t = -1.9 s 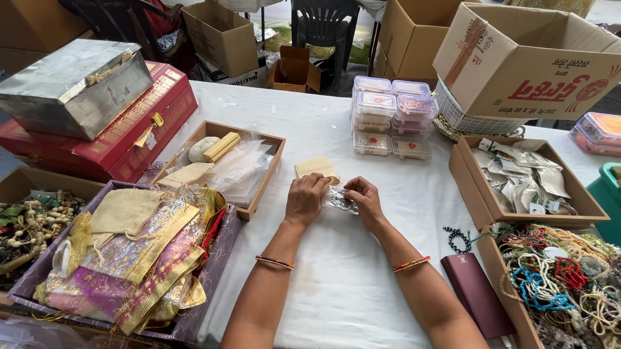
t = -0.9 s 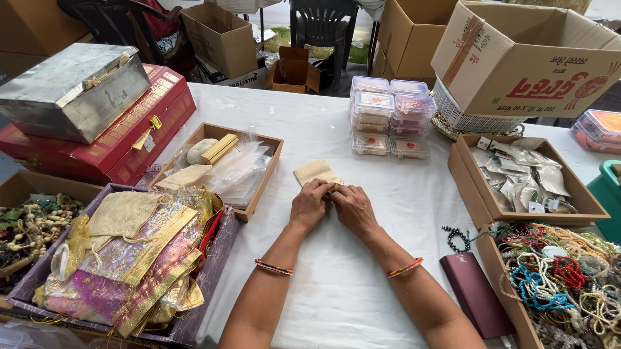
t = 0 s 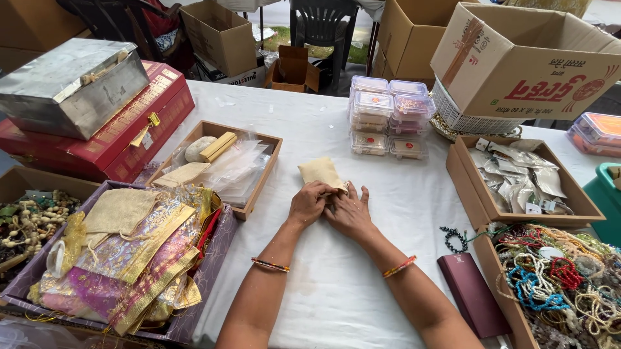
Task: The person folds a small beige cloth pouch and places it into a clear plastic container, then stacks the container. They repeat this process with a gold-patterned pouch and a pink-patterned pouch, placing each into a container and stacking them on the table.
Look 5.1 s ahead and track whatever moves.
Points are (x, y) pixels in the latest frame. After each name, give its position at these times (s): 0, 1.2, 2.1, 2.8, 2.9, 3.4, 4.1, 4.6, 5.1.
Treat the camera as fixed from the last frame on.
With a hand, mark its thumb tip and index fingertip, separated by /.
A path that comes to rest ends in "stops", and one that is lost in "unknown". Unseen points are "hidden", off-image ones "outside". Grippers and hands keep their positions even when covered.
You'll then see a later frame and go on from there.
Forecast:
small beige cloth pouch: (321, 174) (334, 180) (332, 186) (332, 184) (332, 183) (335, 205) (332, 193) (331, 189) (335, 202)
left hand: (325, 195)/(335, 189) (316, 186)/(319, 180) (325, 201)/(321, 194) (326, 200)/(324, 195) (326, 199)/(325, 196) (330, 203)/(328, 202) (333, 212)/(331, 202) (330, 201)/(328, 199) (330, 195)/(326, 196)
right hand: (324, 207)/(326, 195) (353, 185)/(349, 178) (344, 220)/(330, 201) (337, 206)/(334, 197) (337, 201)/(339, 195) (344, 206)/(343, 197) (339, 204)/(337, 193) (335, 205)/(331, 197) (334, 198)/(334, 194)

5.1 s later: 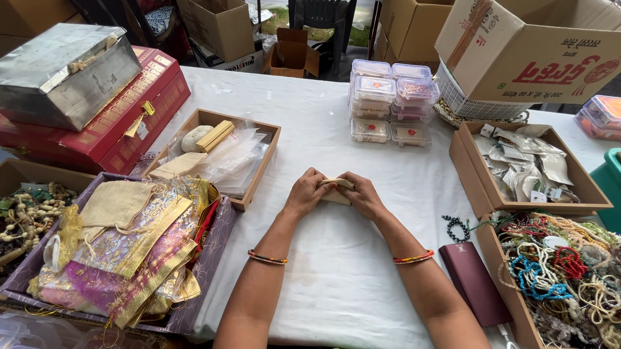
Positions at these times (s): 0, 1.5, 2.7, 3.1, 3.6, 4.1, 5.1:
left hand: (331, 183)/(327, 184) (328, 182)/(328, 176) (333, 190)/(331, 172) (333, 188)/(324, 159) (329, 187)/(330, 175) (330, 190)/(336, 175) (327, 191)/(322, 182)
right hand: (335, 187)/(335, 183) (337, 184)/(343, 165) (338, 188)/(338, 176) (339, 186)/(344, 169) (338, 189)/(338, 179) (344, 190)/(344, 176) (343, 194)/(345, 183)

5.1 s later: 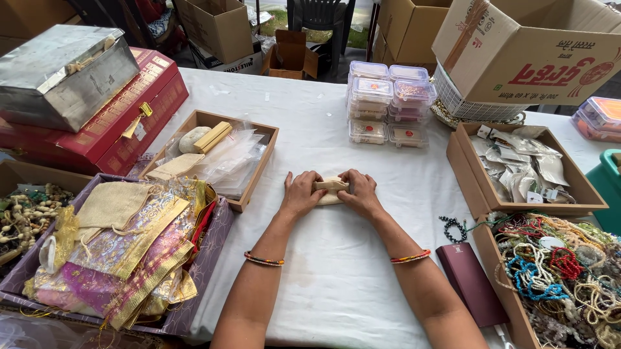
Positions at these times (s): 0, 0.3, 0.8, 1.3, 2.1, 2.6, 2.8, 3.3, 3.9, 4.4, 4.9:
small beige cloth pouch: (331, 190) (331, 185) (328, 191) (329, 192) (326, 179) (329, 178) (327, 180) (327, 188) (328, 188) (325, 184) (329, 176)
left hand: (325, 192)/(320, 182) (327, 188)/(323, 179) (322, 178)/(321, 178) (323, 176)/(316, 166) (315, 190)/(315, 182) (317, 182)/(319, 174) (313, 188)/(317, 176) (323, 178)/(313, 174) (325, 179)/(317, 170) (323, 177)/(322, 170) (323, 182)/(310, 163)
right hand: (341, 195)/(342, 183) (338, 188)/(341, 174) (337, 179)/(340, 182) (336, 180)/(335, 169) (331, 192)/(334, 185) (340, 183)/(332, 179) (337, 189)/(333, 184) (335, 179)/(337, 173) (336, 178)/(334, 171) (339, 176)/(337, 164) (342, 181)/(343, 177)

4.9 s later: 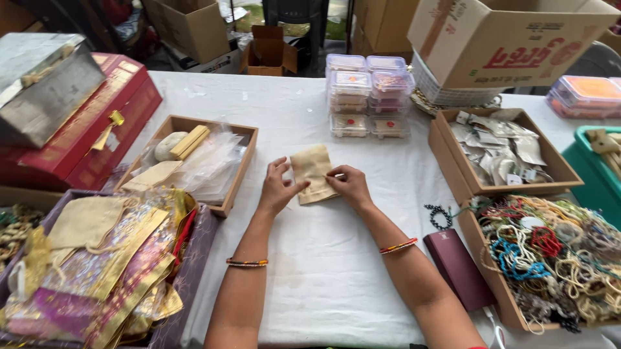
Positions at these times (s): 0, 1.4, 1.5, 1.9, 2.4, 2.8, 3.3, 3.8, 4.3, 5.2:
small beige cloth pouch: (313, 174) (310, 170) (310, 169) (309, 170) (316, 190) stops
left hand: (308, 181)/(293, 162) (318, 195)/(306, 193) (314, 197)/(306, 193) (305, 183)/(306, 174) (309, 180)/(308, 173) (309, 183)/(307, 175) (310, 184)/(310, 174) (308, 184)/(303, 159) (309, 181)/(306, 175) (313, 177)/(302, 181)
right hand: (327, 178)/(328, 175) (316, 193)/(317, 188) (317, 193)/(317, 188) (320, 186)/(314, 175) (320, 183)/(317, 174) (320, 186)/(318, 172) (320, 186)/(315, 172) (318, 190)/(321, 180) (320, 182)/(322, 180) (325, 176)/(326, 178)

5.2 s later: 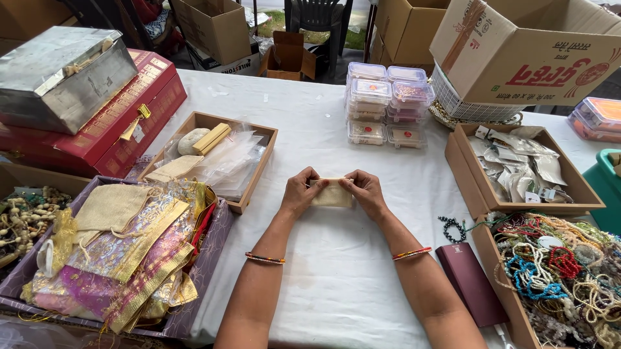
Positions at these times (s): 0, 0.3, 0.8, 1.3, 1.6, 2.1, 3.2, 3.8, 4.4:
small beige cloth pouch: (333, 193) (334, 193) (337, 186) (334, 183) (333, 181) (338, 190) (323, 172) (324, 168) (346, 194)
left hand: (330, 181)/(318, 184) (331, 180)/(319, 181) (330, 189)/(336, 183) (325, 181)/(333, 175) (323, 180)/(331, 172) (337, 195)/(339, 181) (325, 179)/(318, 162) (326, 181)/(321, 158) (340, 207)/(344, 171)
right hand: (342, 180)/(342, 182) (340, 179)/(348, 179) (362, 165)/(346, 166) (341, 181)/(337, 174) (337, 188)/(337, 179) (353, 167)/(344, 179) (337, 186)/(338, 168) (345, 182)/(337, 163) (355, 169)/(346, 163)

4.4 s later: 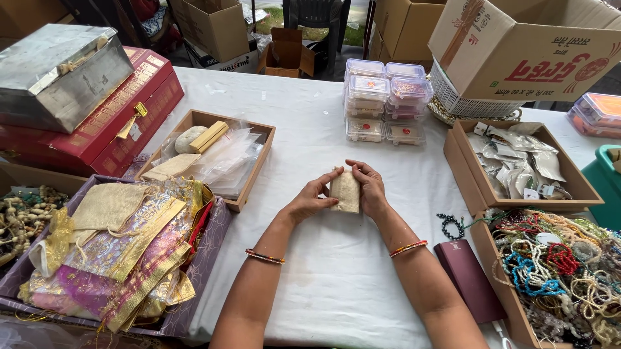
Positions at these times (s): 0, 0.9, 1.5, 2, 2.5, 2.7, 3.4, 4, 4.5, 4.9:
small beige cloth pouch: (345, 191) (336, 171) (328, 186) (329, 200) (332, 190) (329, 189) (330, 188) (328, 188) (333, 181) (356, 150)
clear plastic container: hidden hidden hidden hidden hidden hidden outside outside (315, 190) (298, 160)
left hand: (340, 205)/(343, 169) (324, 176)/(323, 162) (314, 164)/(318, 175) (325, 175)/(321, 172) (92, 216)/(62, 201) (56, 341)/outside outside outside (311, 207)/(288, 149) (309, 172)/(285, 155)
right hand: (354, 166)/(346, 160) (339, 173)/(341, 163) (337, 173)/(331, 172) (329, 182)/(327, 183) (336, 174)/(335, 176) (334, 174)/(333, 176) (334, 174)/(334, 176) (332, 173)/(332, 175) (336, 168)/(336, 170) (363, 154)/(366, 151)

